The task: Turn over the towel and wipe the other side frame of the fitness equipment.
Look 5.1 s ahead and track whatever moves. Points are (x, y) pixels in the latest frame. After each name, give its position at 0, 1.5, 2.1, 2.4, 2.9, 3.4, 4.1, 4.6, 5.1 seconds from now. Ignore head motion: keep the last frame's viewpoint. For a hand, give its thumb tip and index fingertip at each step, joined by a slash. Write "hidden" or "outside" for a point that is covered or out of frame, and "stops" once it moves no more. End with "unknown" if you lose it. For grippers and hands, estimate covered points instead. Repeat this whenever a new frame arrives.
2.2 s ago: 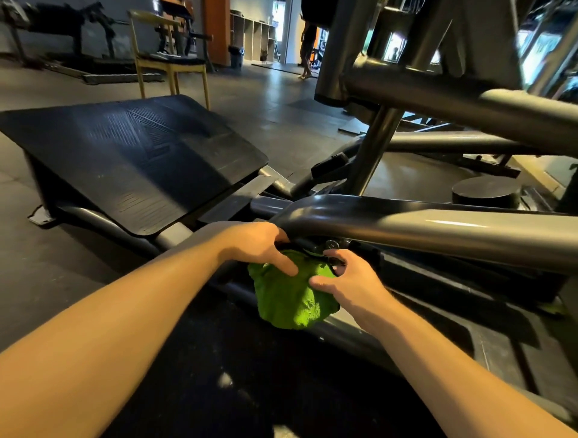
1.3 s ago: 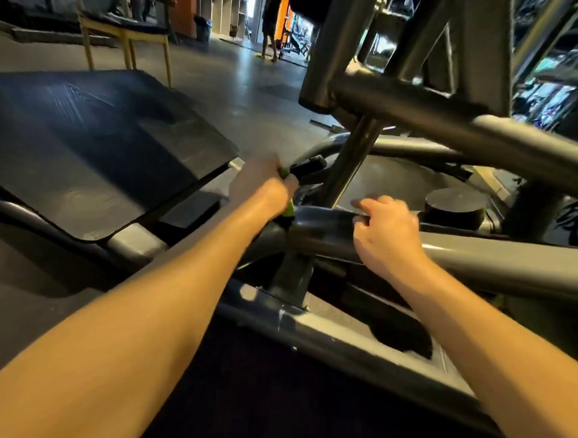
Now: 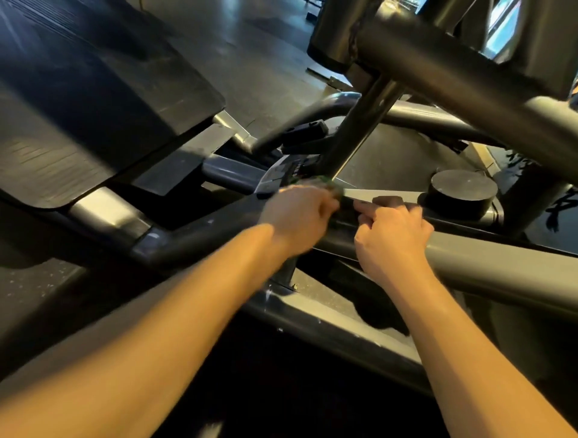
green towel: (318, 185) (251, 200) (239, 196) (269, 188) (235, 199) (234, 212) (221, 211) (204, 230) (192, 238)
left hand: (331, 203)/(338, 196) (248, 204)/(252, 188) (236, 195)/(246, 192) (258, 189)/(275, 180) (230, 198)/(240, 198) (224, 235)/(229, 210) (209, 227)/(215, 212) (202, 217)/(206, 209) (190, 226)/(195, 219)
right hand: (363, 218)/(356, 196) (280, 218)/(351, 215) (279, 218)/(345, 214) (271, 215)/(340, 209) (272, 221)/(338, 211) (261, 232)/(313, 203) (236, 235)/(281, 201) (234, 234)/(280, 200) (231, 235)/(275, 199)

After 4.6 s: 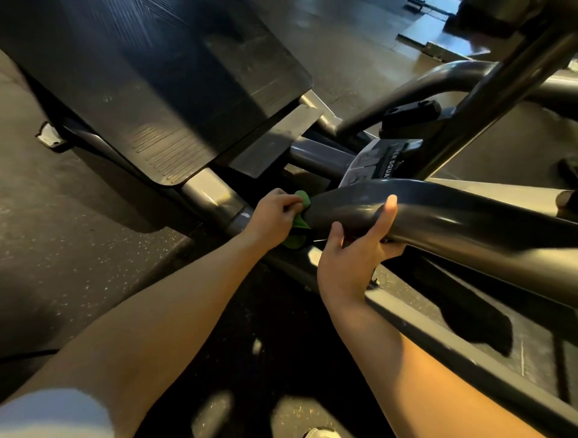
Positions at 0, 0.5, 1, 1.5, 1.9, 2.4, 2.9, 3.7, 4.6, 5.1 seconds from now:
green towel: (299, 217) (287, 224) (289, 206) (310, 196) (286, 204) (262, 210) (306, 199) (314, 308) (315, 257) (362, 240)
left hand: (299, 205)/(302, 196) (286, 212)/(290, 205) (282, 210)/(289, 202) (298, 210)/(304, 200) (279, 215)/(283, 207) (255, 218)/(258, 215) (293, 214)/(299, 203) (311, 294)/(319, 293) (291, 238)/(280, 224) (290, 238)/(278, 223)
right hand: (334, 226)/(394, 195) (331, 227)/(388, 193) (327, 224)/(381, 193) (320, 224)/(368, 190) (320, 225)/(367, 190) (319, 228)/(367, 193) (316, 230)/(362, 192) (327, 312)/(336, 294) (311, 285)/(312, 267) (362, 262)/(366, 249)

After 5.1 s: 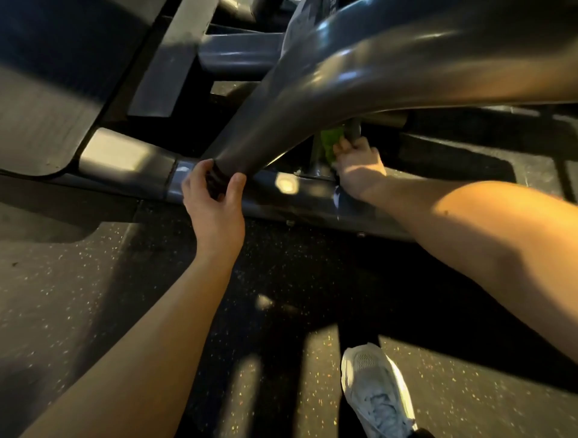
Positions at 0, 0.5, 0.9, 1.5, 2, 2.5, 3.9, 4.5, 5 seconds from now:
green towel: (331, 143) (335, 158) (287, 204) (278, 191) (299, 188) (329, 205) (367, 192) (359, 228) (358, 235)
left hand: (237, 176)/(215, 162) (240, 176)/(215, 159) (238, 176)/(216, 162) (236, 179)/(212, 166) (279, 228)/(263, 196) (292, 216)/(280, 196) (289, 222)/(283, 194) (290, 225)/(282, 195) (291, 228)/(283, 196)
right hand: (340, 168)/(339, 151) (337, 170)/(340, 173) (302, 217)/(299, 201) (282, 208)/(288, 205) (302, 215)/(302, 194) (347, 220)/(336, 209) (369, 195)/(371, 200) (362, 239)/(355, 220) (370, 258)/(355, 234)

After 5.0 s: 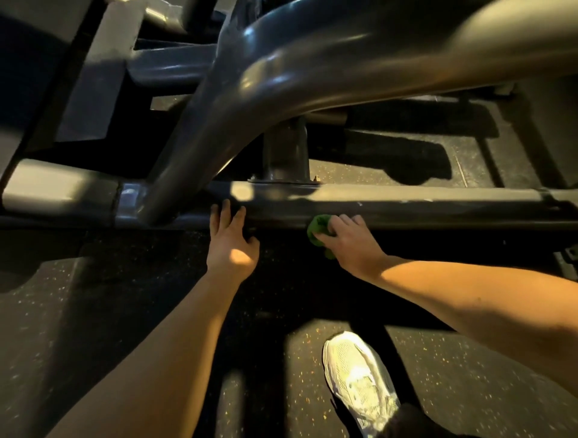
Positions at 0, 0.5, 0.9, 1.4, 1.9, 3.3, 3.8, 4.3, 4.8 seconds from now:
green towel: (319, 231) (335, 204) (304, 195) (325, 205) (324, 202) (371, 197) (348, 226) (380, 236) (353, 252)
left hand: (252, 235)/(239, 205) (257, 233)/(245, 200) (282, 225)/(277, 191) (297, 236)/(291, 195) (294, 237)/(292, 195) (288, 241)/(289, 198) (308, 248)/(297, 206) (364, 247)/(367, 247) (344, 259)/(348, 255)
right hand: (332, 251)/(315, 230) (341, 215)/(336, 200) (314, 213)/(305, 193) (329, 228)/(323, 200) (325, 225)/(322, 203) (387, 220)/(373, 193) (357, 227)/(350, 218) (382, 219)/(376, 215) (344, 237)/(346, 244)

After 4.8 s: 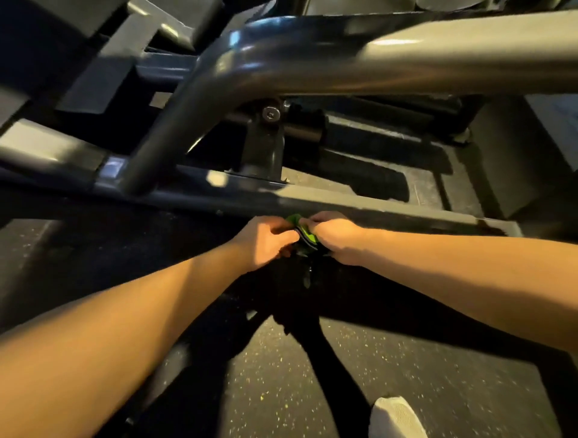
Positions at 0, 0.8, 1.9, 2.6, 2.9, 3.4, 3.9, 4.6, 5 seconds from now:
green towel: (303, 233) (339, 264) (337, 286) (375, 258) (395, 203) (351, 207) (347, 206) (375, 210) (385, 210)
left hand: (294, 236)/(299, 234) (317, 242)/(318, 253) (317, 278)/(325, 256) (351, 235)/(339, 221) (345, 218)/(333, 202) (335, 218)/(325, 204) (334, 217)/(324, 201) stops
right hand: (298, 220)/(300, 227) (347, 254)/(345, 253) (342, 277)/(334, 274) (374, 246)/(376, 243) (399, 202)/(404, 197) (354, 209)/(346, 206) (352, 207)/(348, 208) (381, 214)/(376, 215) (388, 214)/(384, 211)

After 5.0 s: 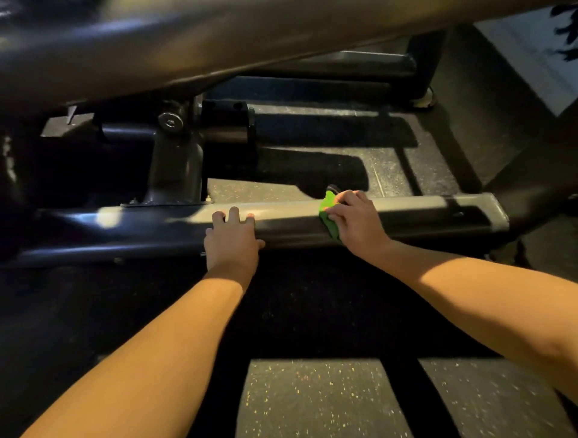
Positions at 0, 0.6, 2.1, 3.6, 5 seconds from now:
green towel: (330, 212) (363, 208) (382, 202) (414, 195) (481, 201)
left hand: (262, 237)/(249, 213) (269, 239)/(259, 220) (277, 240)/(266, 219) (345, 228)/(327, 217) (348, 232)/(331, 213)
right hand: (334, 217)/(329, 214) (359, 229)/(353, 213) (381, 224)/(378, 215) (407, 212)/(402, 213) (476, 215)/(471, 211)

